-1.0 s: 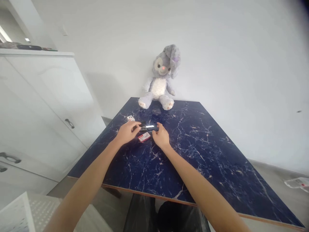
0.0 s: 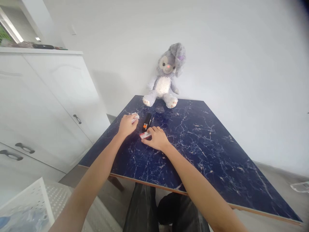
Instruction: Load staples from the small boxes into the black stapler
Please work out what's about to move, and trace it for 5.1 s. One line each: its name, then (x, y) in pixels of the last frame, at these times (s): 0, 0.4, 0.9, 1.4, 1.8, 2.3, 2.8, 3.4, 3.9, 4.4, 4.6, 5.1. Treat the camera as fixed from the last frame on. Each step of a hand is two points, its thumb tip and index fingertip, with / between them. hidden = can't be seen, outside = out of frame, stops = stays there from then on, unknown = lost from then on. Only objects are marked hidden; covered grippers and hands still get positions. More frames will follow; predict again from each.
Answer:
black stapler with orange button: (147, 122) (147, 122) (147, 122) (147, 122) (147, 122) (147, 122) (150, 120) (179, 135) (183, 132) (180, 132) stops
red and white staple box: (145, 135) (145, 136) (140, 137) (157, 130) (155, 130) hidden hidden (179, 145) stops
red and white staple box: (135, 119) (134, 118) (132, 117) (138, 127) (142, 137) (148, 138) (152, 132) (164, 145) stops
small white box with black picture: (136, 115) (136, 115) (136, 115) (136, 115) (136, 115) (136, 116) (150, 121) (172, 129) (170, 126) stops
left hand: (139, 121)/(138, 117) (137, 121)/(135, 115) (134, 119)/(131, 118) (153, 135)/(151, 134) (141, 142)/(139, 139) (139, 122)/(138, 116) (147, 122)/(148, 117) (170, 142)/(175, 128) (166, 132)/(170, 129) (164, 133)/(167, 132) (164, 134)/(165, 131) (161, 129)/(166, 126)
right hand: (143, 140)/(149, 134) (143, 139)/(148, 136) (141, 141)/(142, 139) (156, 125)/(157, 123) (155, 130)/(154, 127) (142, 141)/(148, 124) (146, 137)/(153, 121) (181, 139)/(179, 136) (180, 139)/(182, 137) (181, 139)/(181, 137) (182, 139)/(182, 137) (190, 139)/(189, 138)

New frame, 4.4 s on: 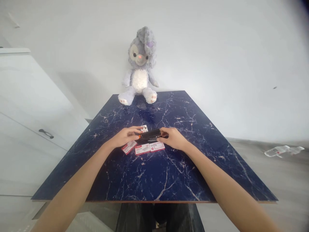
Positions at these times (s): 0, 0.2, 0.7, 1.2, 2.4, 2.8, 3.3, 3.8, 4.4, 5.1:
black stapler with orange button: (151, 135) (149, 136) (149, 135) (147, 136) (146, 144) stops
red and white staple box: (142, 149) (142, 149) (142, 149) (142, 149) (143, 142) (148, 135) (140, 131) (141, 130) (142, 128) (145, 131)
silver strip of staples: hidden hidden hidden hidden hidden hidden (152, 132) (153, 129) (167, 117) (168, 119)
left hand: (139, 137)/(143, 134) (139, 137)/(142, 133) (136, 131)/(142, 127) (137, 133)/(141, 128) (142, 149)/(138, 145) (138, 136)/(145, 131) (136, 128)/(137, 127) (137, 128)/(138, 128) (136, 128)/(138, 127) (138, 133)/(139, 130)
right hand: (159, 139)/(159, 137) (160, 139)/(160, 136) (169, 136)/(168, 136) (164, 136)/(163, 135) (155, 146)/(152, 139) (152, 143)/(152, 131) (154, 139)/(154, 128) (160, 132)/(155, 129) (170, 121)/(167, 118) (170, 119)/(167, 120)

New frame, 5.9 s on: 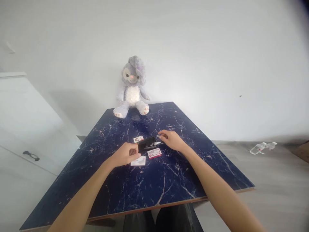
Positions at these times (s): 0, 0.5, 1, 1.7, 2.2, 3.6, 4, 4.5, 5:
red and white staple box: (154, 153) (154, 153) (154, 153) (154, 153) (154, 153) (158, 151) (158, 141) (154, 139) (151, 138)
red and white staple box: (128, 157) (128, 157) (128, 157) (128, 157) (128, 157) (128, 157) (135, 141) (135, 136) (131, 137)
left hand: (141, 154)/(136, 156) (139, 143)/(134, 150) (137, 148)/(139, 140) (138, 149)/(139, 142) (139, 149)/(140, 142) (134, 153)/(136, 143) (139, 150)/(138, 146) (139, 146)/(138, 145) (138, 145)/(137, 148)
right hand: (160, 135)/(159, 134) (161, 142)/(158, 143) (169, 137)/(166, 136) (159, 142)/(162, 143) (157, 141)/(160, 141) (160, 156)/(158, 149) (159, 153)/(154, 138) (156, 148)/(153, 136) (155, 147)/(151, 134)

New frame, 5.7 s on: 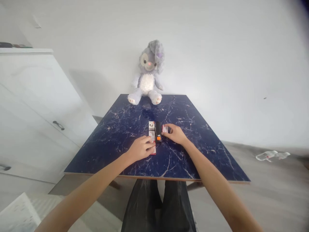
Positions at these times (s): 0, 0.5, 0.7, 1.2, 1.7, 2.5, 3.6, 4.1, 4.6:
black stapler with orange button: (158, 131) (158, 131) (158, 131) (158, 131) (158, 131) hidden (167, 130) (198, 116) (195, 118)
red and white staple box: (166, 129) (167, 127) (167, 127) (168, 126) (167, 127) (152, 132) (159, 131) (191, 119) (189, 120)
red and white staple box: (153, 149) (148, 134) (152, 135) (152, 135) (152, 136) hidden hidden hidden hidden
small white box with black picture: (152, 126) (152, 126) (152, 126) (152, 126) (152, 126) (151, 125) (160, 124) (188, 114) (186, 115)
left hand: (154, 147)/(155, 149) (150, 140)/(152, 130) (153, 141)/(156, 131) (153, 136)/(155, 125) (150, 128)/(151, 121) (150, 141)/(150, 120) (158, 141)/(161, 121) (191, 127)/(190, 112) (151, 121)/(150, 115)
right hand: (163, 133)/(164, 126) (164, 130)/(166, 125) (165, 129)/(167, 125) (165, 129)/(167, 125) (164, 130)/(168, 128) (149, 139)/(150, 132) (164, 130)/(166, 124) (198, 116)/(197, 114) (209, 117)/(206, 116)

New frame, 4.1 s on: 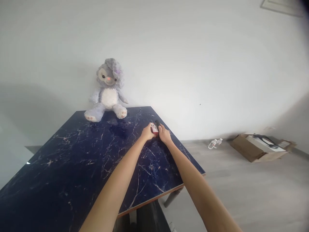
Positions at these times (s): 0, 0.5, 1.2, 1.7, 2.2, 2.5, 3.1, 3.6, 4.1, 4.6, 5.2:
black stapler with orange button: (157, 126) (154, 129) (154, 129) (154, 129) (154, 129) (154, 129) (154, 129) (154, 129) (156, 125) (146, 128) (106, 140)
red and white staple box: (154, 129) (152, 131) (152, 131) (152, 131) (152, 131) (152, 131) (152, 131) (152, 131) (153, 130) (144, 133) (103, 147)
small white box with black picture: (152, 124) (150, 126) (150, 126) (150, 126) (150, 126) (150, 126) (150, 126) (150, 126) (151, 125) (142, 128) (104, 138)
left hand: (157, 136)/(153, 123) (114, 139)/(113, 132) (106, 137)/(103, 127) (104, 137)/(101, 148) (117, 149)/(119, 141) (119, 150)/(119, 141) (116, 141)/(112, 150) (118, 148)/(116, 152) (110, 146)/(113, 148) (108, 145)/(111, 148) (92, 139)/(95, 138)
right hand: (160, 125)/(160, 124) (169, 125)/(167, 124) (138, 132)/(141, 119) (161, 122)/(159, 124) (128, 149)/(127, 142) (128, 149)/(127, 142) (130, 142)/(135, 145) (134, 138)/(133, 138) (158, 127)/(160, 129) (149, 128)/(149, 131) (108, 139)/(112, 140)

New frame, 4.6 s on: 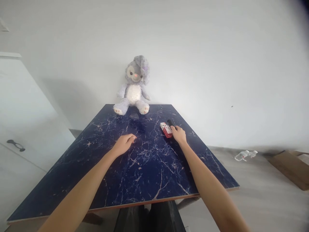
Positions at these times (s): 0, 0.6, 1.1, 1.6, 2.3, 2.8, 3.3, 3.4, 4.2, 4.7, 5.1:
black stapler with orange button: (171, 125) (134, 133) (117, 133) (115, 138) (118, 138) stops
red and white staple box: (167, 131) (129, 138) (109, 137) (107, 135) (109, 135) (109, 134) (109, 134) (108, 134) (103, 131) (103, 135) hidden
small white box with black picture: (164, 125) (129, 130) (114, 129) (116, 129) stops
left hand: (134, 137)/(136, 140) (121, 129)/(123, 129) (112, 144)/(115, 128) (102, 137)/(109, 131) (108, 140)/(110, 128) (107, 137)/(108, 129) (108, 136)/(109, 134) (108, 135)/(108, 131) (100, 130)/(101, 129) (103, 134)/(103, 130) (109, 136)/(111, 134)
right hand: (172, 126)/(171, 129) (134, 131)/(136, 133) (124, 135)/(124, 123) (123, 139)/(125, 137) (132, 131)/(130, 128) (135, 131)/(131, 131) (135, 138)/(128, 135) (135, 138)/(127, 136) (135, 136)/(130, 133) (135, 129)/(135, 128) (139, 132)/(141, 132)

